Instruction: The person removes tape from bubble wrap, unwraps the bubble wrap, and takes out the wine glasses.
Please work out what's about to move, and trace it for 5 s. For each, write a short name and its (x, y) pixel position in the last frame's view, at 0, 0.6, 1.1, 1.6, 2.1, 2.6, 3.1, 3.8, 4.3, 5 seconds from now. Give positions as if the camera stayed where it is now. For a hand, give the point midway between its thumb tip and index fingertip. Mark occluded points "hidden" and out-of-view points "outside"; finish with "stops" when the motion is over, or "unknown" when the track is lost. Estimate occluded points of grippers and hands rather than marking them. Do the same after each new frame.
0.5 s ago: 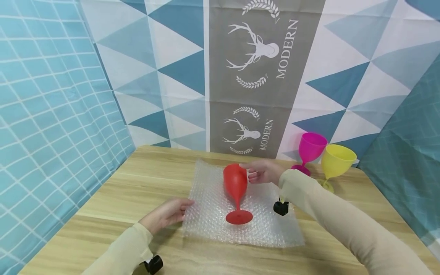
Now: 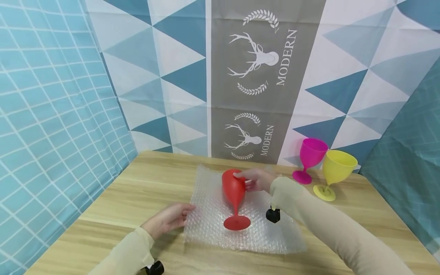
red plastic wine glass: (234, 193) (228, 193) (229, 194) (228, 191) (231, 192) (232, 198) (240, 204) (250, 209) (272, 201) (296, 187)
right hand: (234, 177) (223, 179) (221, 176) (219, 175) (221, 173) (223, 181) (234, 189) (246, 197) (271, 191) (293, 185)

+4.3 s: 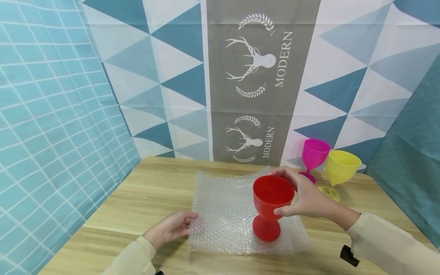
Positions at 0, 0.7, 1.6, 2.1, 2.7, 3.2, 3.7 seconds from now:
red plastic wine glass: (272, 204) (296, 189) (321, 181) (320, 183) (319, 181) (317, 180) (315, 179)
left hand: (196, 219) (196, 219) (194, 216) (191, 215) (192, 213) stops
right hand: (270, 194) (293, 188) (322, 177) (325, 176) (323, 172) (321, 167) (320, 168)

